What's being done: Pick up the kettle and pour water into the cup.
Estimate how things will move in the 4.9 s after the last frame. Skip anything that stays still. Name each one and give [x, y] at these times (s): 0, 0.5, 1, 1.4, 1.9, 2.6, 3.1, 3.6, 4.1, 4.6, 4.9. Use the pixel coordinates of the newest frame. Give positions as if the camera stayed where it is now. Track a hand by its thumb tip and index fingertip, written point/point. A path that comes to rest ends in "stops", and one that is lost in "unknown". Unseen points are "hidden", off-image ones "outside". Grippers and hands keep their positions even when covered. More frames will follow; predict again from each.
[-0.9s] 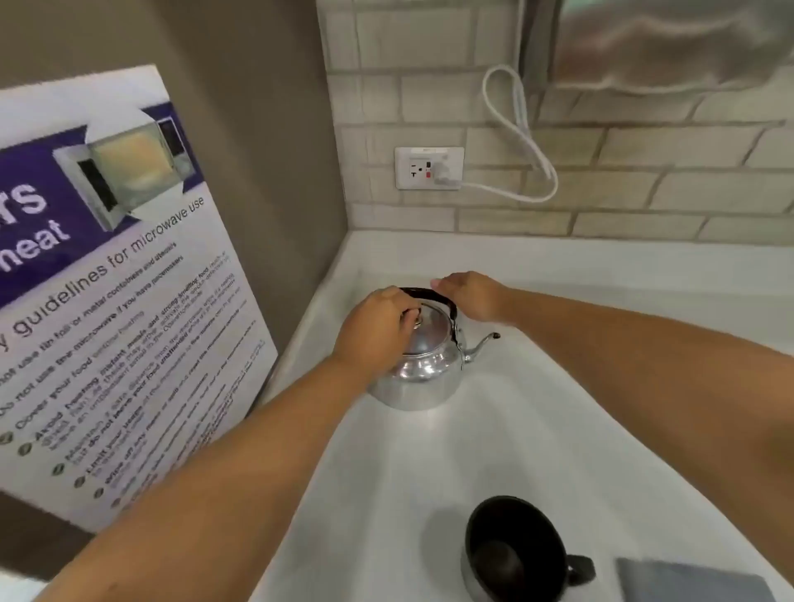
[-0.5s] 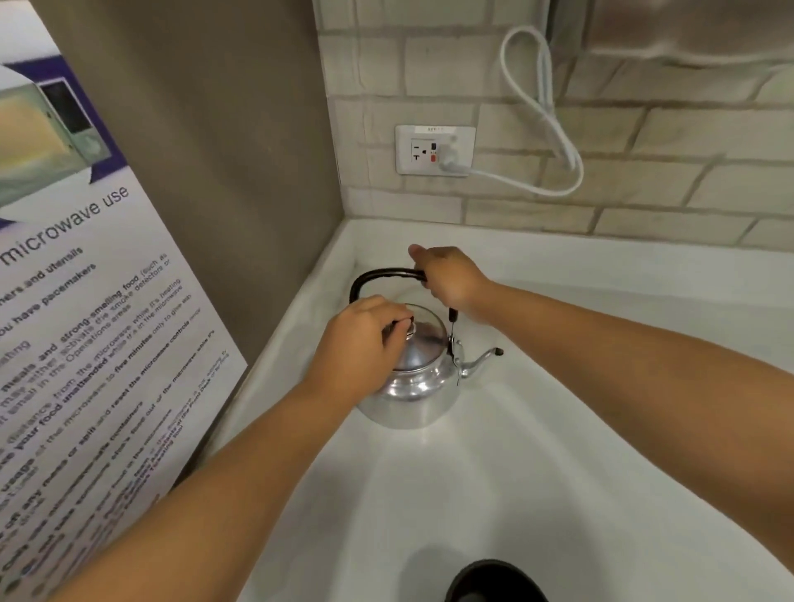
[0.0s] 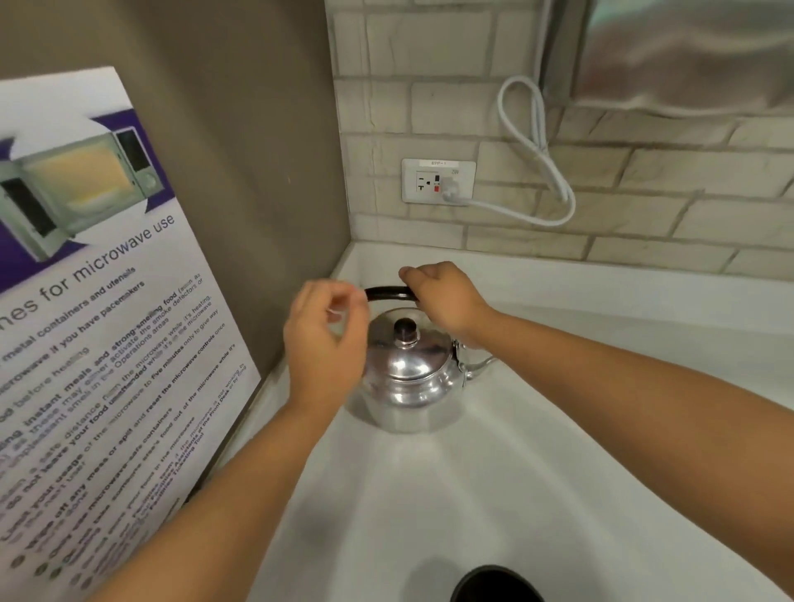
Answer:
silver kettle with black handle: [409, 371] [372, 417] outside outside outside outside outside outside outside outside [385, 440]
left hand: [358, 293]/[362, 295] [329, 246]/[326, 303] [273, 359]/[236, 461] [282, 431]/[228, 538] [354, 460]/[272, 557] [416, 443]/[319, 518] [444, 428]/[346, 478] [429, 435]/[332, 506] [351, 446]/[288, 549] [295, 363]/[252, 429] [351, 276]/[329, 322]
right hand: [402, 268]/[431, 292] [412, 221]/[408, 274] [574, 575]/outside [578, 590]/outside [593, 588]/outside [598, 590]/outside [596, 592]/outside [594, 592]/outside [593, 592]/outside [586, 568]/outside [539, 356]/[534, 386]

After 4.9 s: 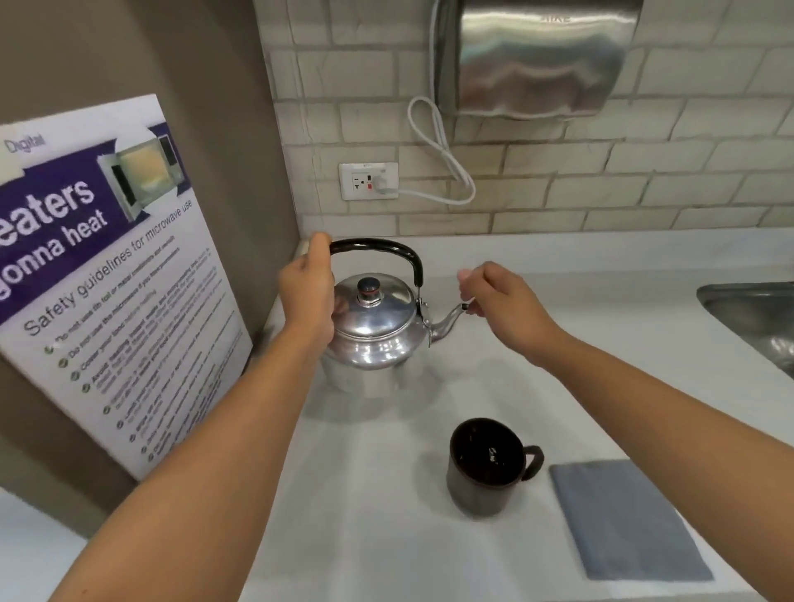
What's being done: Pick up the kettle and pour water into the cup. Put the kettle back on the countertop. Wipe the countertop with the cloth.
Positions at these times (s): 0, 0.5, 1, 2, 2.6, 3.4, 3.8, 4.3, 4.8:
silver kettle with black handle: [373, 335] [371, 319] [369, 324] [373, 335] stops
gray folded cloth: [627, 519] [627, 519] [627, 519] [627, 519] [627, 519] [459, 389] [582, 436] [628, 469] [590, 477]
left hand: [328, 236]/[317, 270] [336, 256]/[328, 282] [333, 245]/[329, 286] [350, 269]/[338, 303] [391, 388]/[382, 389] [394, 443]/[388, 413] stops
right hand: [462, 271]/[463, 296] [396, 270]/[404, 286] [393, 266]/[401, 291] [394, 286]/[401, 298] [541, 412]/[539, 419] [448, 435]/[430, 387] [564, 455]/[550, 412] [599, 475]/[602, 432] [556, 492]/[554, 442]

